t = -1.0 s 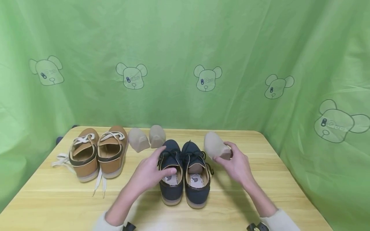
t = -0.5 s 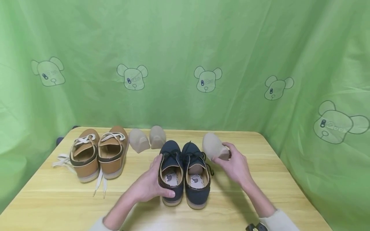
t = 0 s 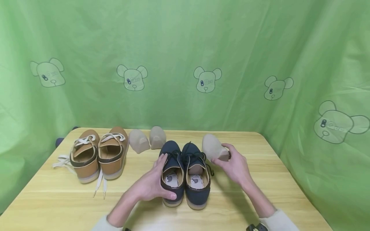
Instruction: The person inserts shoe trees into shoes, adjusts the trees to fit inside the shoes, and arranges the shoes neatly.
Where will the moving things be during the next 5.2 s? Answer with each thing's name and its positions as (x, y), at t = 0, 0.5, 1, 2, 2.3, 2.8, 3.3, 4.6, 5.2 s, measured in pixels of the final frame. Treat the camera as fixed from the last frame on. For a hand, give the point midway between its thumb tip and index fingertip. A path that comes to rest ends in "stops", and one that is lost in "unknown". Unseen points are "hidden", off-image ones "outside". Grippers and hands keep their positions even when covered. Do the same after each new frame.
beige shoe tree: (214, 148) (214, 147) (212, 146) (194, 149) (189, 152) (185, 159) (183, 167) (180, 175) (178, 175)
right hand: (227, 150) (226, 149) (225, 147) (207, 150) (204, 152) (200, 158) (199, 164) (193, 173) (190, 171)

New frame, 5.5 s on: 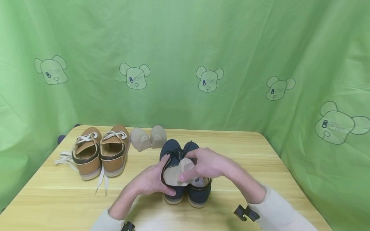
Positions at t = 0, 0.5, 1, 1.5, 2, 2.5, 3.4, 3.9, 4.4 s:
right hand: (191, 168) (187, 169) (184, 168) (182, 170) (180, 168) (185, 166) stops

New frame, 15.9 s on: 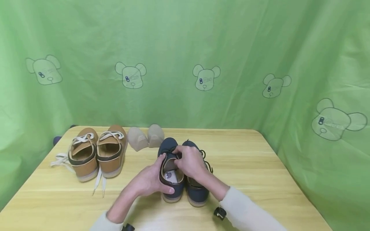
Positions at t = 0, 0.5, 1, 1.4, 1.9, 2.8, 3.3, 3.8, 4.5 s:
beige shoe tree: (170, 166) (171, 164) (171, 164) (171, 164) (172, 165) (194, 158) (219, 150) (229, 147) (230, 148)
navy left shoe: (171, 171) (172, 170) (171, 171) (172, 171) (173, 171) (194, 164) (219, 156) (229, 153) (230, 154)
navy right shoe: (197, 185) (197, 185) (197, 173) (197, 174) (197, 174) (218, 167) (243, 159) (253, 157) (253, 158)
left hand: (178, 169) (177, 162) (174, 159) (176, 163) (175, 164) (195, 159) (219, 151) (230, 147) (232, 150)
right hand: (183, 156) (194, 147) (209, 155) (212, 163) (213, 165) (235, 158) (257, 152) (267, 150) (269, 153)

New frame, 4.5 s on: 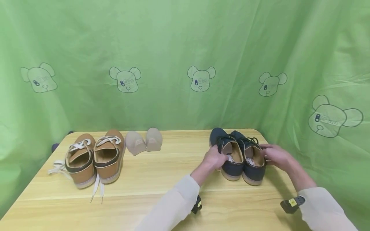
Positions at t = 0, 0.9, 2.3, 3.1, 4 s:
left hand: (230, 150) (234, 150) (226, 147) (162, 123) (77, 140)
right hand: (268, 152) (271, 153) (268, 135) (200, 132) (137, 142)

